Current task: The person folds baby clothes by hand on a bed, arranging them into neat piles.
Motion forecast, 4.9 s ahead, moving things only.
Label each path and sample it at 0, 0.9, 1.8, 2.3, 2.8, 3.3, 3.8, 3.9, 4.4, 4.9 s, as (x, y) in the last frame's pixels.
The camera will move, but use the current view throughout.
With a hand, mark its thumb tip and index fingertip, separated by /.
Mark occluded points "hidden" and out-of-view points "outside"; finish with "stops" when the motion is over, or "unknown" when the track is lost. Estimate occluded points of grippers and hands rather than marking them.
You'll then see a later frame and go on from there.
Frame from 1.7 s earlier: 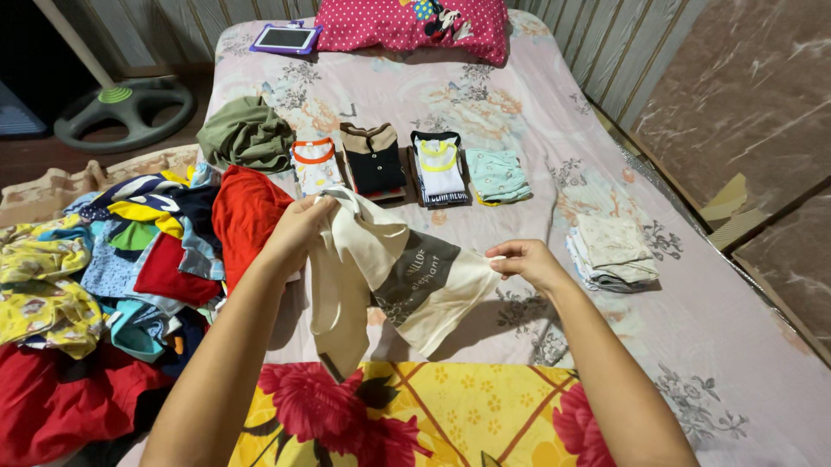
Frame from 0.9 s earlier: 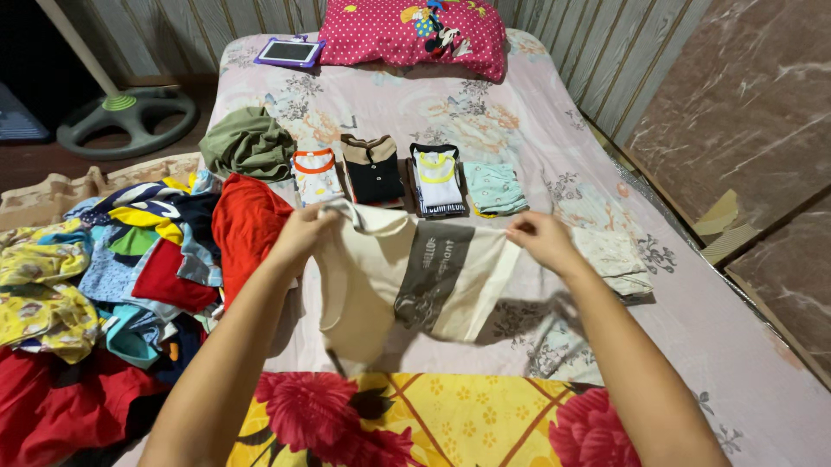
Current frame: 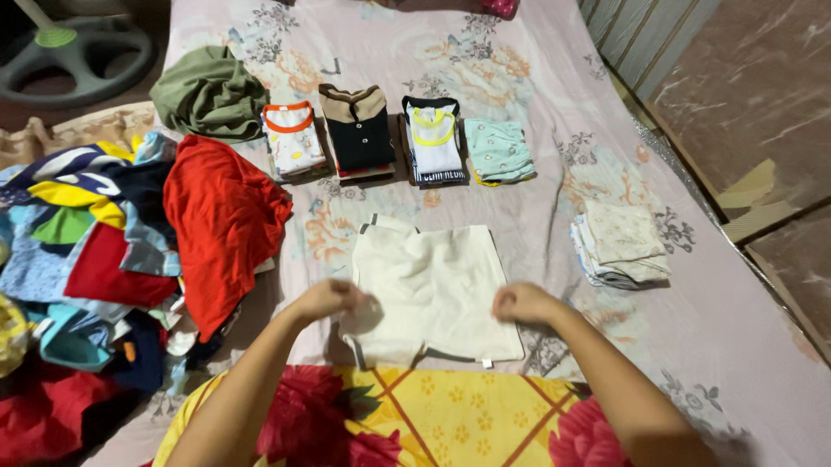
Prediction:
cream baby T-shirt with gray printed band: (431, 292) (426, 270) (425, 275) (425, 257) (425, 265) (426, 271) (418, 266) (423, 267) stops
left hand: (355, 303)/(360, 298) (386, 211)/(378, 208) (369, 338)/(384, 318) (366, 261)/(365, 275) (356, 282)/(353, 287) (411, 337)/(406, 303) (372, 330)/(365, 294) (371, 324)/(364, 291) (355, 313)/(360, 287) (349, 309)/(339, 279)
right hand: (503, 316)/(501, 315) (457, 223)/(469, 208) (492, 340)/(470, 306) (495, 276)/(498, 278) (497, 285)/(505, 286) (436, 321)/(432, 294) (445, 285)/(457, 258) (414, 274)/(419, 247) (390, 267)/(394, 263) (399, 316)/(392, 300)

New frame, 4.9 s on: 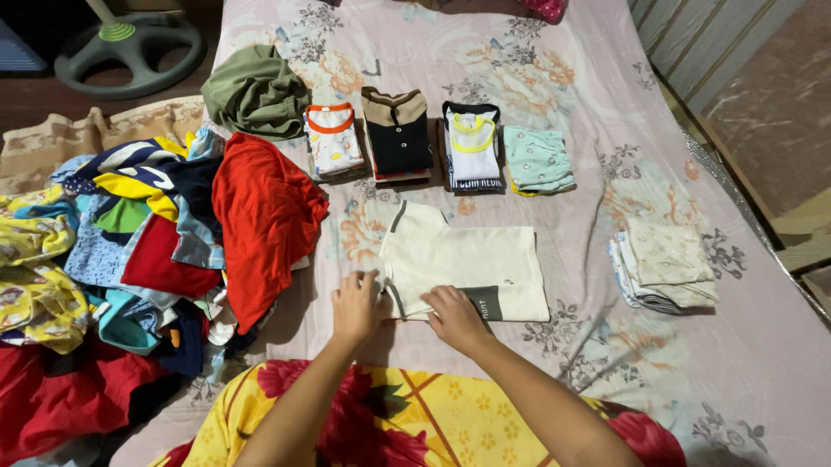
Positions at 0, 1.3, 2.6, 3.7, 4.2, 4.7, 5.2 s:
cream baby T-shirt with gray printed band: (461, 270) (459, 269) (464, 286) (461, 288) (463, 288) (461, 290) (450, 291)
left hand: (383, 305)/(374, 274) (438, 283)/(425, 254) (392, 280)/(390, 280) (444, 322)/(439, 283) (419, 296)/(409, 266) (416, 299)/(407, 268) (400, 268)/(399, 263)
right hand: (431, 315)/(425, 298) (491, 270)/(504, 243) (545, 289)/(545, 280) (504, 278)/(522, 256) (422, 288)/(421, 260) (507, 287)/(521, 264) (502, 271)/(511, 260)

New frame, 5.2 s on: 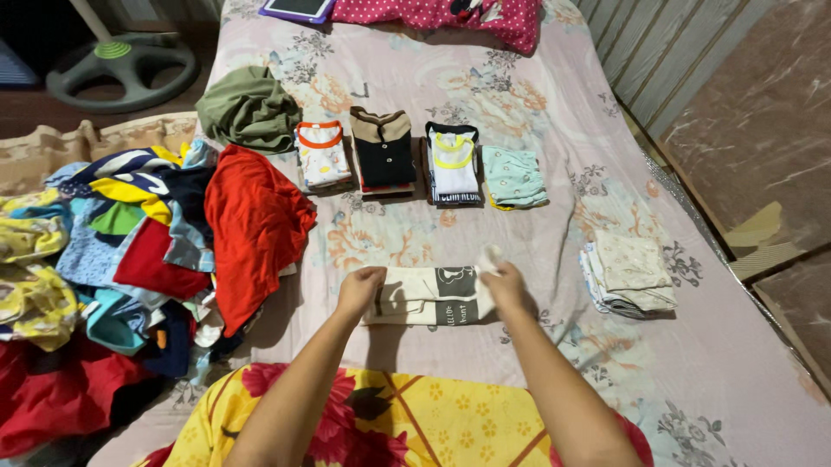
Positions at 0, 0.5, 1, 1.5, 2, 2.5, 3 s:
cream baby T-shirt with gray printed band: (431, 296) (402, 291) (405, 288) (399, 290) (388, 276) (374, 287) (370, 282)
left hand: (383, 274)/(383, 270) (378, 285)/(372, 283) (403, 293)/(402, 267) (394, 309)/(373, 267) (370, 273)/(387, 284) (331, 259)/(361, 262) (344, 292)/(346, 259)
right hand: (480, 277)/(489, 267) (434, 282)/(432, 276) (417, 271)/(412, 250) (409, 288)/(425, 266) (407, 280)/(415, 251) (404, 274)/(404, 257) (390, 277)/(385, 259)

